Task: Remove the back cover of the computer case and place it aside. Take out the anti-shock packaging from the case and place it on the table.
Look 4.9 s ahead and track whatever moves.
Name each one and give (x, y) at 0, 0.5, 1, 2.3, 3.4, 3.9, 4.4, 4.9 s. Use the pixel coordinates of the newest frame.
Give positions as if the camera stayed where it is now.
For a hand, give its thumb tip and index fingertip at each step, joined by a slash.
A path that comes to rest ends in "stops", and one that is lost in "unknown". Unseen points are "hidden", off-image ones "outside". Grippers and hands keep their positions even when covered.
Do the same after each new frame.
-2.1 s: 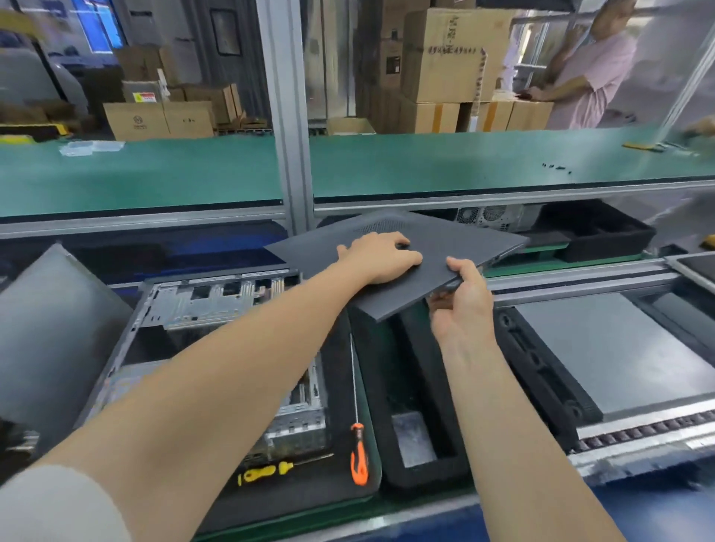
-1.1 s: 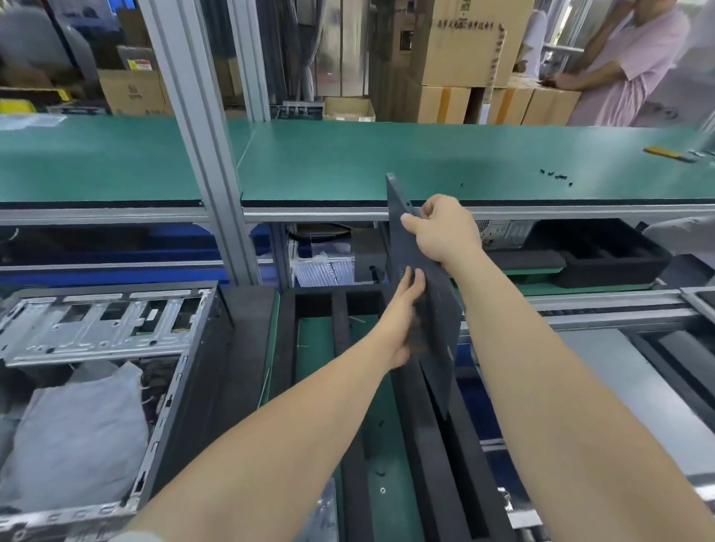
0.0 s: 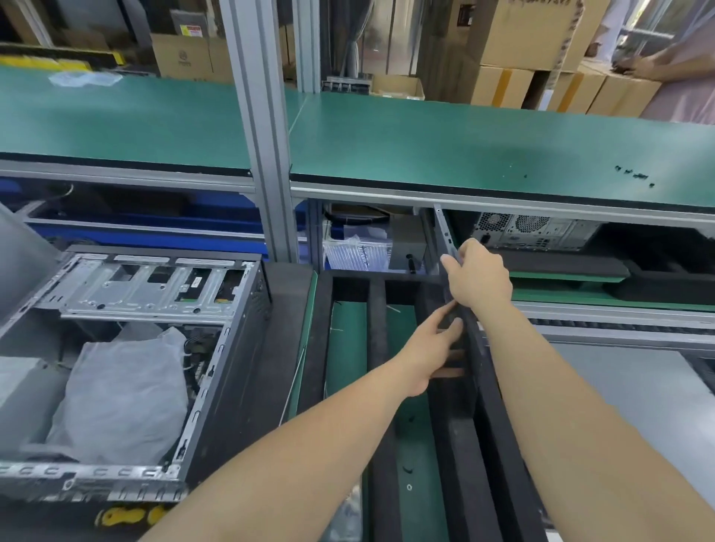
white anti-shock packaging bag: (123, 400) (123, 400) (109, 395) (77, 388) outside hidden hidden hidden
left hand: (462, 317)/(461, 301) (347, 294)/(365, 286) (63, 354)/(70, 347) (53, 365)/(75, 325) outside unknown
right hand: (448, 255)/(462, 262) (359, 253)/(374, 233) (107, 388)/(155, 376) (83, 371)/(130, 344) outside unknown

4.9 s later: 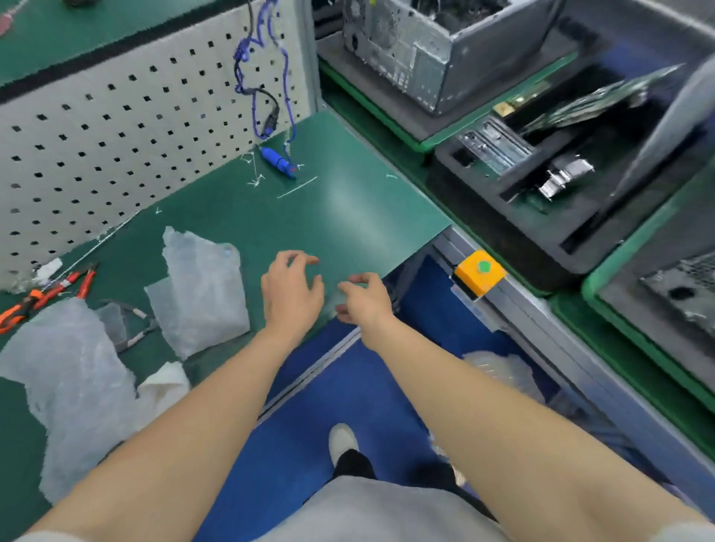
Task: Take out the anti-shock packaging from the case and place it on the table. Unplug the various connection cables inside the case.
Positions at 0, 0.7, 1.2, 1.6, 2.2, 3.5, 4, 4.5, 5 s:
left hand: (317, 280)/(316, 265) outside outside outside outside outside outside outside outside
right hand: (345, 286)/(350, 281) outside outside outside outside outside outside outside outside

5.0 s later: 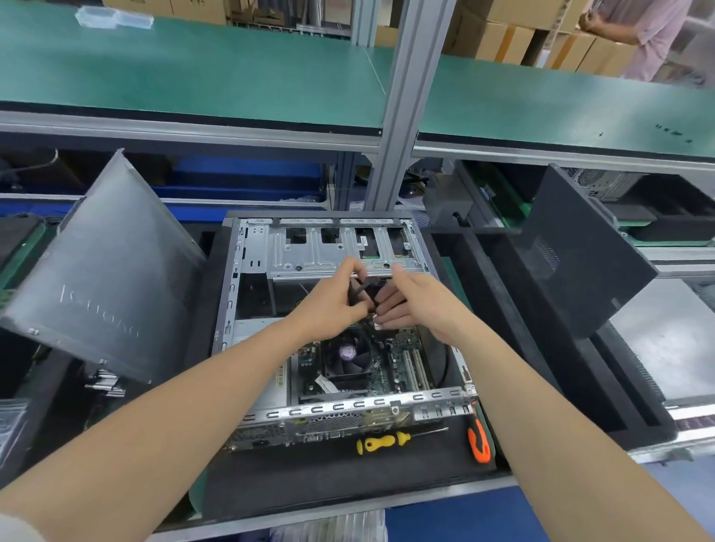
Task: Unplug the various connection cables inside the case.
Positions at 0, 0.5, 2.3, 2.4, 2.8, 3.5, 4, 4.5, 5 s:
black cable with white tag: (364, 297) (380, 327) (315, 324) (301, 327) (249, 337) (249, 331) (242, 325) (238, 340) (244, 318)
left hand: (366, 305)/(365, 284) (339, 324)/(372, 322) (310, 358)/(307, 331) (292, 358)/(293, 332) (242, 361)/(253, 331) (242, 359)/(241, 344) (228, 377)/(233, 352) (213, 344)/(223, 326) (237, 326)/(225, 326)
right hand: (391, 264)/(379, 301) (419, 333)/(415, 343) unknown

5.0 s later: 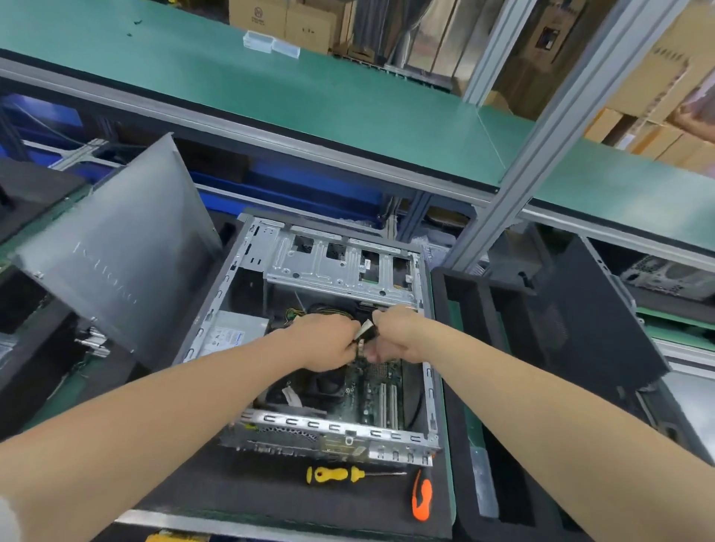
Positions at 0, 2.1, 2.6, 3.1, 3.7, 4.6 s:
left hand: (355, 344)/(344, 341) (356, 356)/(354, 352) (358, 355)/(356, 348) stops

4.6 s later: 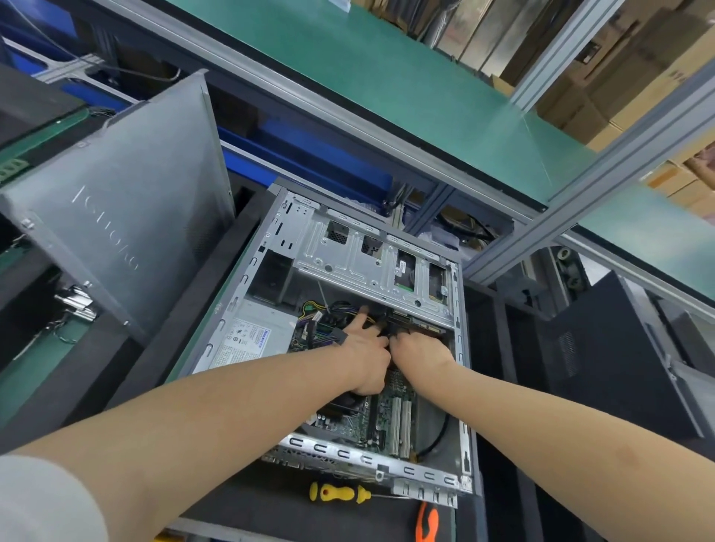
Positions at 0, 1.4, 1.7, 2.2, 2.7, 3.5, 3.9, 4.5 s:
black cable with white tag: (388, 333) hidden hidden hidden hidden hidden hidden (375, 354)
left hand: (376, 369)/(378, 353) (379, 417)/(381, 419) (385, 436)/(398, 438) (384, 437)/(398, 441) (383, 439)/(397, 441) (382, 439)/(392, 442) (377, 424)/(403, 439) (364, 348)/(374, 354)
right hand: (414, 358)/(401, 344) (420, 428)/(409, 422) (412, 440)/(404, 433) (416, 445)/(404, 439) (408, 443)/(403, 434) (411, 441)/(399, 435) (419, 421)/(409, 405) (400, 416)/(414, 413)

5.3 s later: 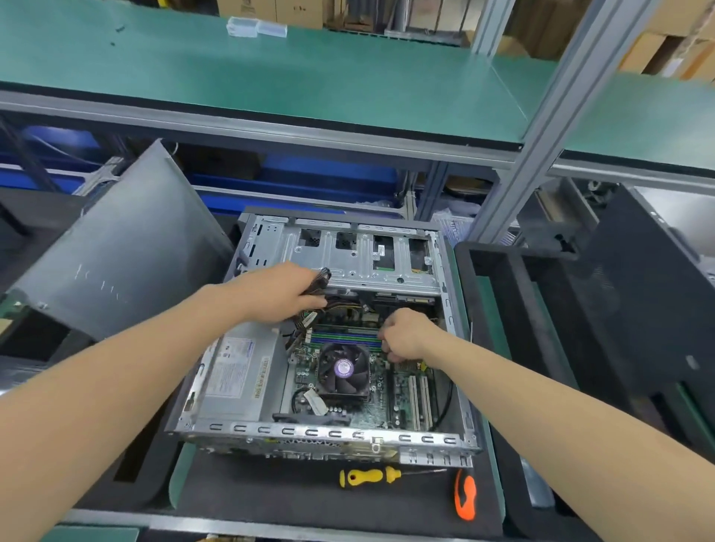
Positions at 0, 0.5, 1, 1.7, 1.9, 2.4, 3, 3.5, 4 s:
black cable with white tag: (317, 286) (292, 251) (314, 291) (351, 312) (352, 316) (353, 320) (355, 322) stops
left hand: (327, 300)/(305, 300) (311, 249)/(310, 271) (312, 301)/(328, 305) (321, 327)/(322, 336) (312, 330)/(348, 318) (314, 331)/(354, 314) (317, 331)/(354, 313) (343, 343)/(346, 323) (346, 341)/(351, 314)
right hand: (389, 336)/(386, 339) (379, 326)/(382, 326) (376, 316)/(384, 329) (391, 317)/(382, 308) (393, 316)/(385, 300) (385, 316)/(385, 316) (380, 315)/(381, 314) (375, 315)/(383, 324) (381, 315)/(380, 325)

